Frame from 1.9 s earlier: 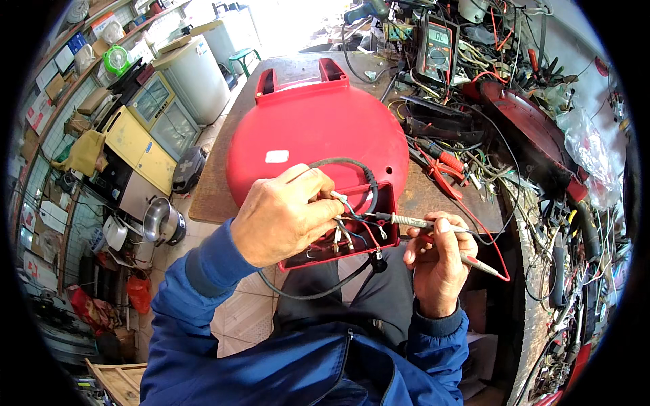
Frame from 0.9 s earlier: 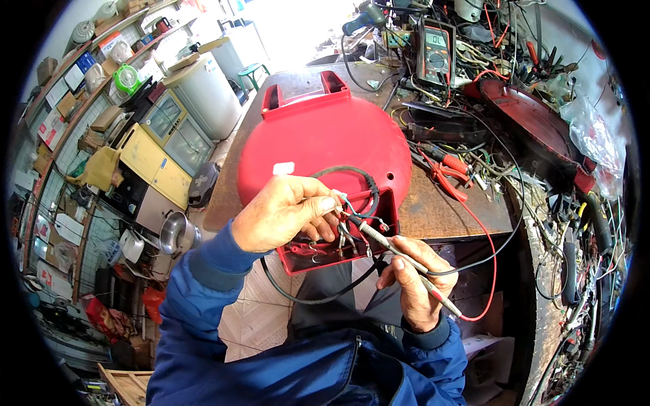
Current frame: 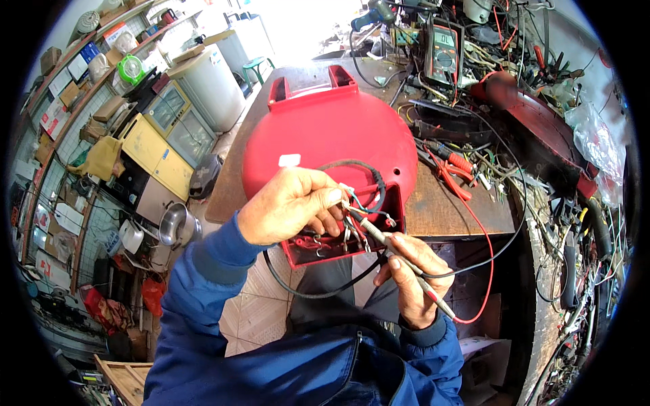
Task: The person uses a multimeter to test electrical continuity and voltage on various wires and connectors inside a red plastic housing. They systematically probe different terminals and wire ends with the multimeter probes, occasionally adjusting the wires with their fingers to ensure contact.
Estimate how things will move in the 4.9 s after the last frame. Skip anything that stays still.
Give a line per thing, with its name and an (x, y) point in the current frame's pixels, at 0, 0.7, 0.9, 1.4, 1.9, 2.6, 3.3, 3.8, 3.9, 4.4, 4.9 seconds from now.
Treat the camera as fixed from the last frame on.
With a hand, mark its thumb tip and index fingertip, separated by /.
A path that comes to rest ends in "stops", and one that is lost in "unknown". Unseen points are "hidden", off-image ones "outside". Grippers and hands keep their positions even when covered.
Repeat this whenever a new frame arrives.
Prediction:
grey multimeter probe with black lead: (382, 239) (375, 241) (378, 234) (389, 233) (393, 232) (400, 221) (400, 219) (405, 213) (403, 212) (407, 209) (411, 211)
grey multimeter probe with red lead: (429, 291) (414, 304) (419, 298) (431, 287) (427, 282) (445, 267) (450, 269) (454, 251) (454, 251) (458, 246) (460, 251)
wire with white crimp connector: (344, 201) (346, 200) (347, 191) (352, 188) (352, 187) (351, 195) hidden hidden hidden hidden hidden
left hand: (340, 190)/(347, 200) (340, 195)/(348, 205) (336, 200)/(347, 189) (344, 209)/(350, 194) (343, 208)/(349, 194) (340, 200)/(352, 190) (350, 207)/(360, 198) (360, 205)/(373, 197) (355, 203)/(372, 197) (357, 202)/(376, 195) (366, 200)/(378, 200)
right hand: (392, 263)/(393, 240) (383, 266)/(386, 248) (389, 263)/(394, 241) (403, 260)/(405, 234) (406, 259)/(409, 232) (412, 238)/(415, 218) (413, 232)/(413, 216) (420, 221)/(417, 208) (420, 220)/(417, 207) (424, 215)/(420, 204) (429, 218)/(423, 207)

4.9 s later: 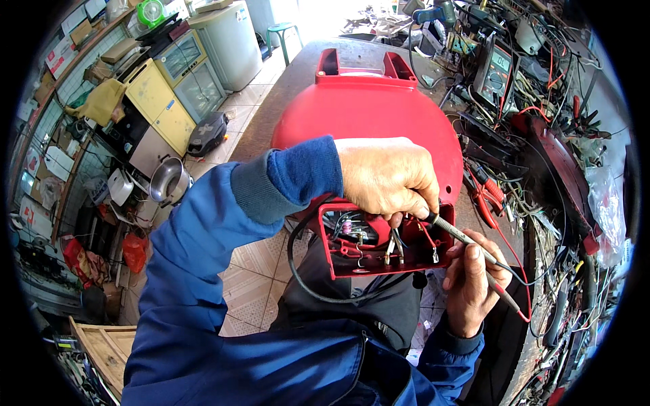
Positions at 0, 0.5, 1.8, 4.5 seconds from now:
grey multimeter probe with red lead: (494, 284) (446, 347) (389, 302) hidden
right hand: (476, 247)/(467, 232) (442, 344)/(438, 316) (368, 284)/(376, 266) (358, 296)/(359, 256)

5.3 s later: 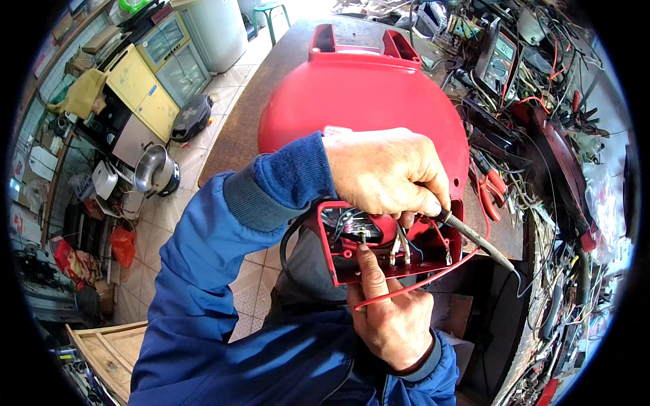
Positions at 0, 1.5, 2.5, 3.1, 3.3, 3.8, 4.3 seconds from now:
grey multimeter probe with black lead: (478, 240) (479, 238) (474, 237) (471, 239) (472, 239) (472, 242) (463, 239)
grey multimeter probe with red lead: hidden hidden (459, 320) (478, 313) (478, 315) (474, 312) (468, 307)
left hand: (431, 212)/(441, 212) (436, 213)/(447, 213) (433, 210)/(439, 213) (431, 210)/(437, 213) (431, 211)/(438, 214) (432, 211)/(436, 214) (424, 208)/(428, 208)
right hand: (362, 289)/(366, 245) (363, 286)/(386, 262) (442, 319)/(457, 306) (480, 312)/(472, 269) (453, 299)/(465, 273) (450, 290)/(451, 273) (447, 286)/(445, 270)

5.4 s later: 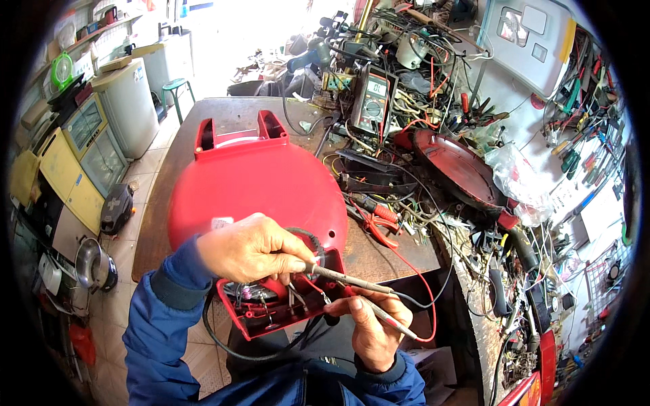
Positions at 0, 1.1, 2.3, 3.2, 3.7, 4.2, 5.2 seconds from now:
grey multimeter probe with red lead: (386, 318) (396, 297) (356, 356) (361, 352) (359, 351) (358, 351) (348, 350)
right hand: (354, 301)/(352, 287) (368, 298)/(364, 287) (334, 337)/(338, 325) (333, 332)/(340, 322) (335, 328)/(338, 320) (335, 329)/(337, 321) (324, 333)/(330, 322)

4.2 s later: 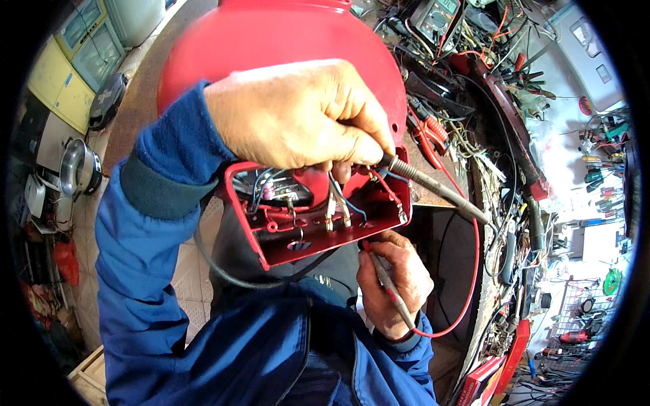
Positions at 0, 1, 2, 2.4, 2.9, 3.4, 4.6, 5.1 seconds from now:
grey multimeter probe with black lead: (439, 189) (419, 196) (436, 191) (436, 194) (435, 191) (434, 189) hidden (438, 148)
grey multimeter probe with red lead: (391, 290) (379, 287) (391, 289) (392, 284) (390, 281) (395, 278) hidden (470, 180)
black power plug on cord: (364, 245) hidden (363, 248) (363, 250) (366, 251) (369, 253) (512, 339) (396, 267)
right hand: (364, 256)/(374, 246) (352, 260)/(366, 248) (363, 260)/(370, 250) (364, 261)/(370, 251) (357, 264)/(370, 250) (362, 262)/(369, 249) (483, 152)/(462, 142) (475, 158)/(452, 144)

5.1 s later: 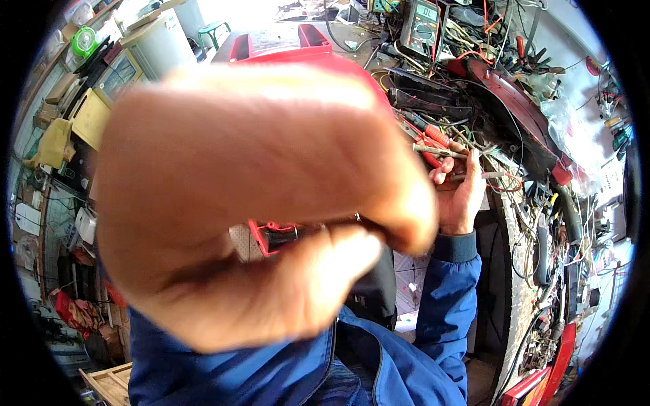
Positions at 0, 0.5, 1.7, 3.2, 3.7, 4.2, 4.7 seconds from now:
grey multimeter probe with black lead: (439, 151) (440, 173) (395, 255) (394, 263) (404, 188) (407, 127) (411, 143)
grey multimeter probe with red lead: (477, 176) (483, 189) (454, 274) (450, 293) (447, 233) (429, 139) (431, 180)
black power plug on cord: (358, 253) (364, 248) (352, 249) (358, 253) (362, 256) (372, 251) (374, 250)
left hand: (381, 263)/(353, 273) (350, 275)/(347, 233) (349, 262)/(350, 239) (345, 247)/(360, 240) (350, 257)/(364, 244) (356, 249)/(369, 241) (352, 242)/(362, 235)
right hand: (477, 151)/(453, 144) (487, 165)/(464, 164) (436, 253)/(422, 252) (427, 267)/(417, 262) (466, 177)/(459, 203) (415, 140)/(436, 131) (361, 256)/(376, 243)

